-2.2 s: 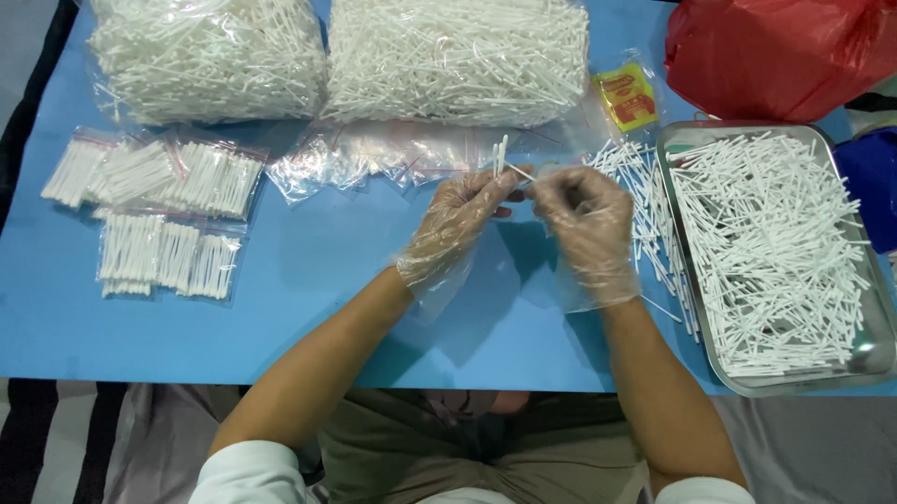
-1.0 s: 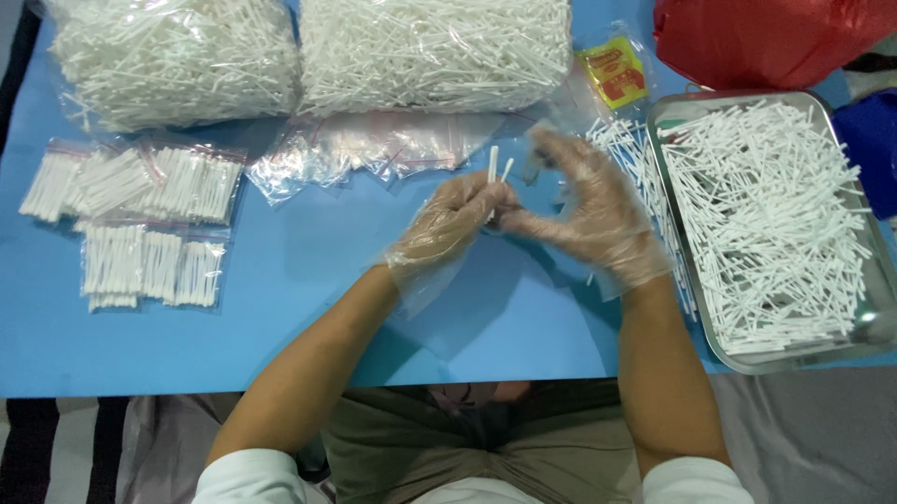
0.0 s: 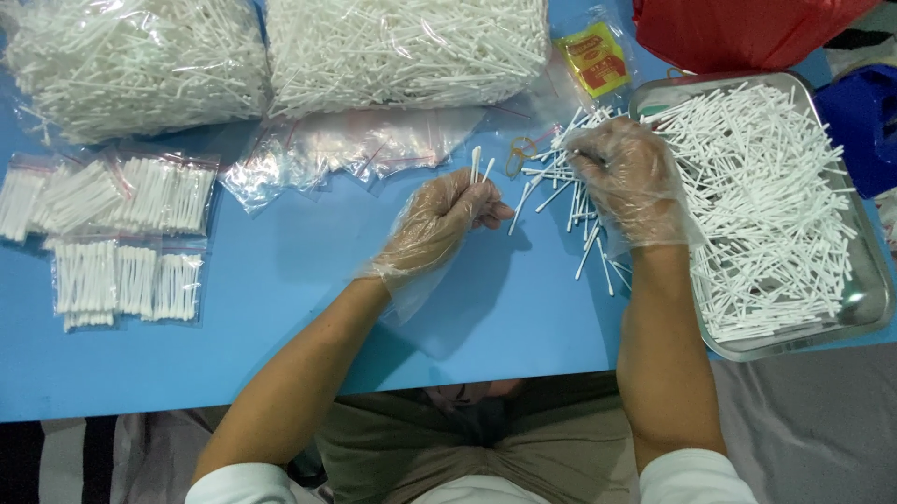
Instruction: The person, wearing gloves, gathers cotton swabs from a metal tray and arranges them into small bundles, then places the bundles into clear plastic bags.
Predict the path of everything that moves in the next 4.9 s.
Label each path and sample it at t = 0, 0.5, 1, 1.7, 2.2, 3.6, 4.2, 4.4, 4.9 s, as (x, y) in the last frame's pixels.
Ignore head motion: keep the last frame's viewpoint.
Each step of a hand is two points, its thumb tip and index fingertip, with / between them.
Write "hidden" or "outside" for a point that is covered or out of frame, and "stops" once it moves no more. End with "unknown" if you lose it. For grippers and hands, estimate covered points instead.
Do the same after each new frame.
bundle of white cotton swabs: (476, 175) (481, 177) (457, 163) (463, 162) (474, 170) (485, 192) (430, 235) (432, 236) (433, 258)
left hand: (486, 181)/(499, 201) (501, 178)/(511, 207) (470, 168)/(487, 185) (481, 161)/(496, 168) (485, 174)/(498, 197) (493, 210)/(492, 237) (409, 251)/(395, 232) (412, 237)/(394, 224) (450, 199)/(434, 196)
right hand: (582, 158)/(571, 143) (499, 183)/(511, 138) (502, 188)/(499, 179) (479, 193)/(481, 199) (495, 169)/(502, 164) (481, 180)/(493, 200) (447, 214)/(453, 237) (461, 220)/(455, 236) (555, 184)/(541, 170)

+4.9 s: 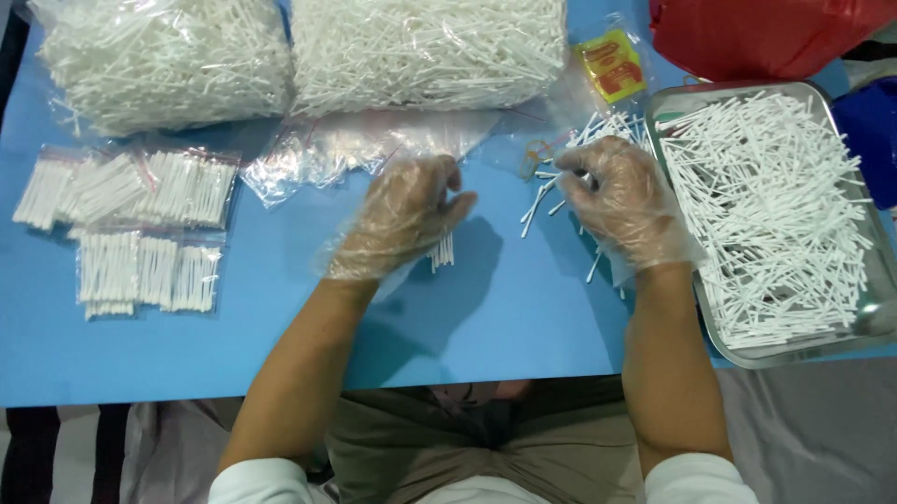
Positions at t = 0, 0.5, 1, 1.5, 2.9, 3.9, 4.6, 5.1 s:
bundle of white cotton swabs: hidden (516, 199) (510, 164) (489, 169) (489, 181) (486, 175) (483, 159) (487, 150)
left hand: (466, 190)/(450, 186) (495, 213)/(486, 197) (500, 184)/(499, 161) (483, 153)/(487, 156) (493, 173)/(497, 181) (491, 162)/(496, 164) (487, 153)/(489, 146) (494, 153)/(500, 158)
right hand: (573, 178)/(558, 164) (543, 194)/(538, 192) (514, 182)/(514, 181) (515, 171)/(516, 177) (527, 200)/(518, 195) (527, 154)/(529, 142) (480, 189)/(479, 199) (512, 175)/(511, 176)

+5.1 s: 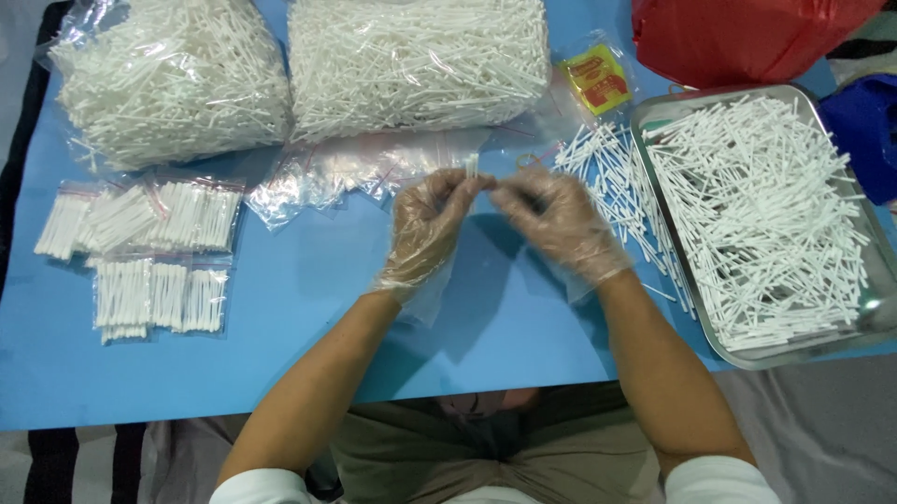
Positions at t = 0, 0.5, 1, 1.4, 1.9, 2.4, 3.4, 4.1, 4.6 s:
bundle of white cotton swabs: (471, 174) (472, 178) (474, 177) (498, 197) (480, 178) (478, 172) (486, 181) (463, 173) (463, 175)
left hand: (477, 176)/(484, 180) (482, 175)/(485, 183) (480, 177)/(486, 187) (501, 199)/(504, 207) (484, 181)/(490, 189) (477, 171)/(477, 188) (485, 177)/(482, 178) (471, 171)/(470, 184) (471, 172)/(470, 185)
right hand: (498, 195)/(498, 196) (553, 195)/(546, 180) (539, 169)/(542, 170) (524, 167)/(529, 169) (525, 211)/(517, 201) (488, 191)/(488, 195) (472, 199)/(475, 212) (540, 205)/(524, 189) (509, 209)/(516, 204)

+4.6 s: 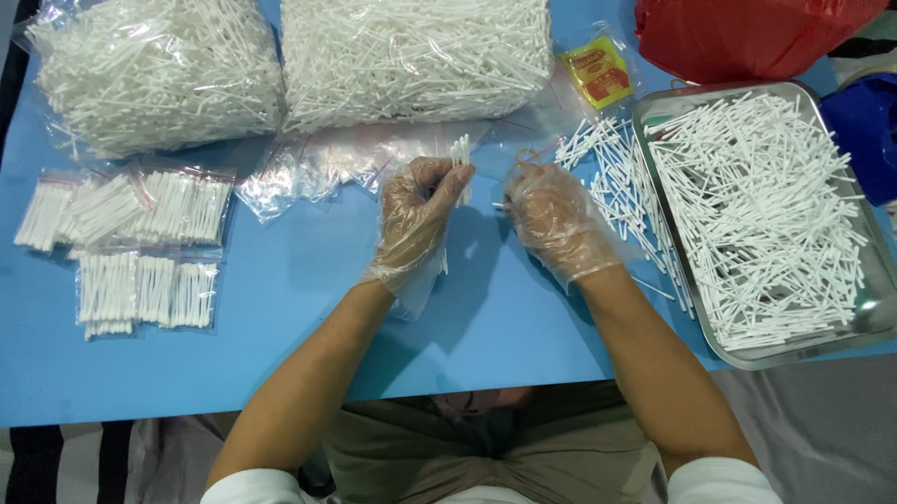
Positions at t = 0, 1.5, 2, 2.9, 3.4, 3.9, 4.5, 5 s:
bundle of white cotton swabs: (461, 169) (475, 164) (480, 173) (477, 208) (436, 234) (436, 237) (444, 241) (444, 241)
left hand: (470, 166)/(468, 179) (482, 164)/(487, 177) (488, 174)/(496, 180) (473, 212)/(476, 220) (425, 233)/(401, 238) (431, 240)/(412, 243) (424, 249)/(410, 244) (399, 221)/(380, 200)
right hand: (506, 204)/(513, 200) (487, 194)/(491, 203) (479, 198)/(491, 215) (478, 189)/(481, 195) (443, 215)/(450, 213) (456, 209)/(452, 200) (452, 213)/(443, 198) (461, 210)/(454, 197)

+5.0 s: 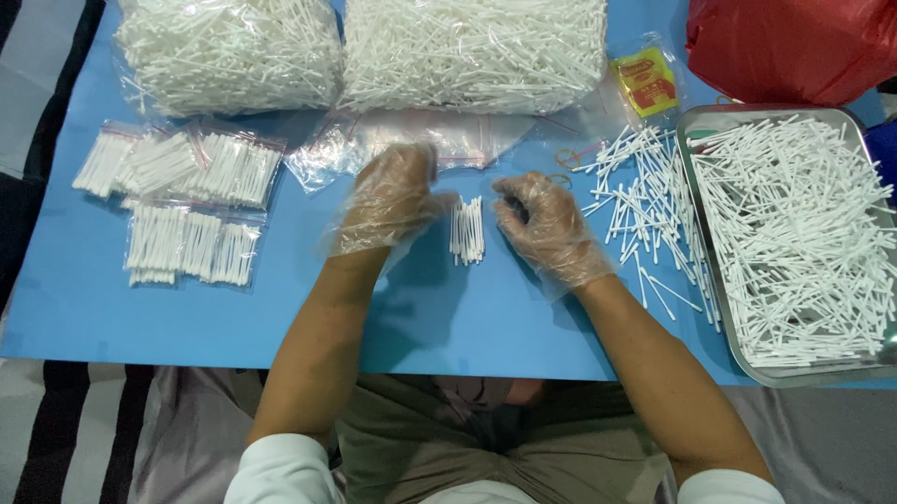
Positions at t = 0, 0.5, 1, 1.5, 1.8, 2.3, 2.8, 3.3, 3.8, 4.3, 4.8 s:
bundle of white cotton swabs: (461, 231) (461, 231) (461, 231) (461, 231) (461, 231) (461, 231) (461, 231) (461, 231) (461, 231) (461, 231) (481, 231)
small clear zip bag: hidden (391, 135) (423, 96) (490, 126) (507, 154) (510, 164) (509, 169) (497, 174) (476, 149) stops
left hand: (440, 209)/(424, 186) (428, 141)/(410, 128) (422, 95)/(428, 93) (489, 125)/(490, 115) (519, 199)/(538, 99) (532, 202)/(539, 120) (526, 203)/(527, 142) (510, 193)/(509, 145) (498, 172)/(483, 124) stops
right hand: (501, 204)/(495, 192) (500, 199)/(497, 195) (513, 177)/(510, 170) (535, 160)/(536, 168) (527, 177)/(527, 177) (547, 161)/(534, 180) (521, 189)/(530, 177) (505, 205)/(516, 168) (500, 212)/(509, 212) (491, 219)/(503, 218) (472, 247)/(506, 237)

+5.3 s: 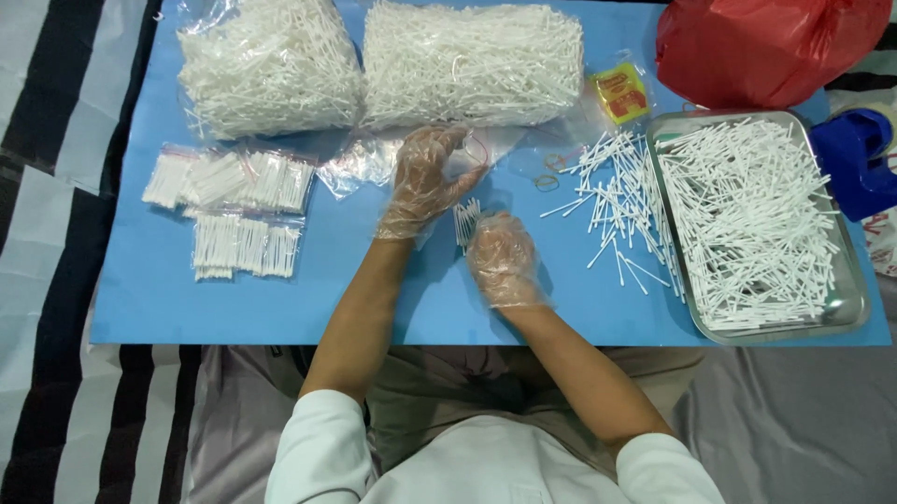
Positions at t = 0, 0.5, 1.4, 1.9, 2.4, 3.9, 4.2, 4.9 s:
bundle of white cotton swabs: (474, 218) (467, 219) (505, 191) (485, 176) hidden hidden hidden hidden
small clear zip bag: (465, 153) (461, 157) (479, 180) (481, 185) (460, 160) (487, 181) stops
few white cotton swabs: hidden hidden hidden hidden (509, 219) (546, 147) (520, 160) (501, 188)
left hand: (486, 165)/(467, 134) (483, 168)/(464, 135) (498, 199)/(491, 160) (499, 203)/(498, 164) (481, 169)/(466, 138) (511, 197)/(497, 163) (506, 196)/(498, 162) (504, 194)/(493, 158)
right hand: (479, 230)/(492, 236) (483, 218)/(484, 230) (518, 197)/(515, 200) (508, 182)/(505, 176) (519, 225)/(516, 211) (536, 153)/(537, 153) (511, 168)/(514, 167) (508, 187)/(511, 188)

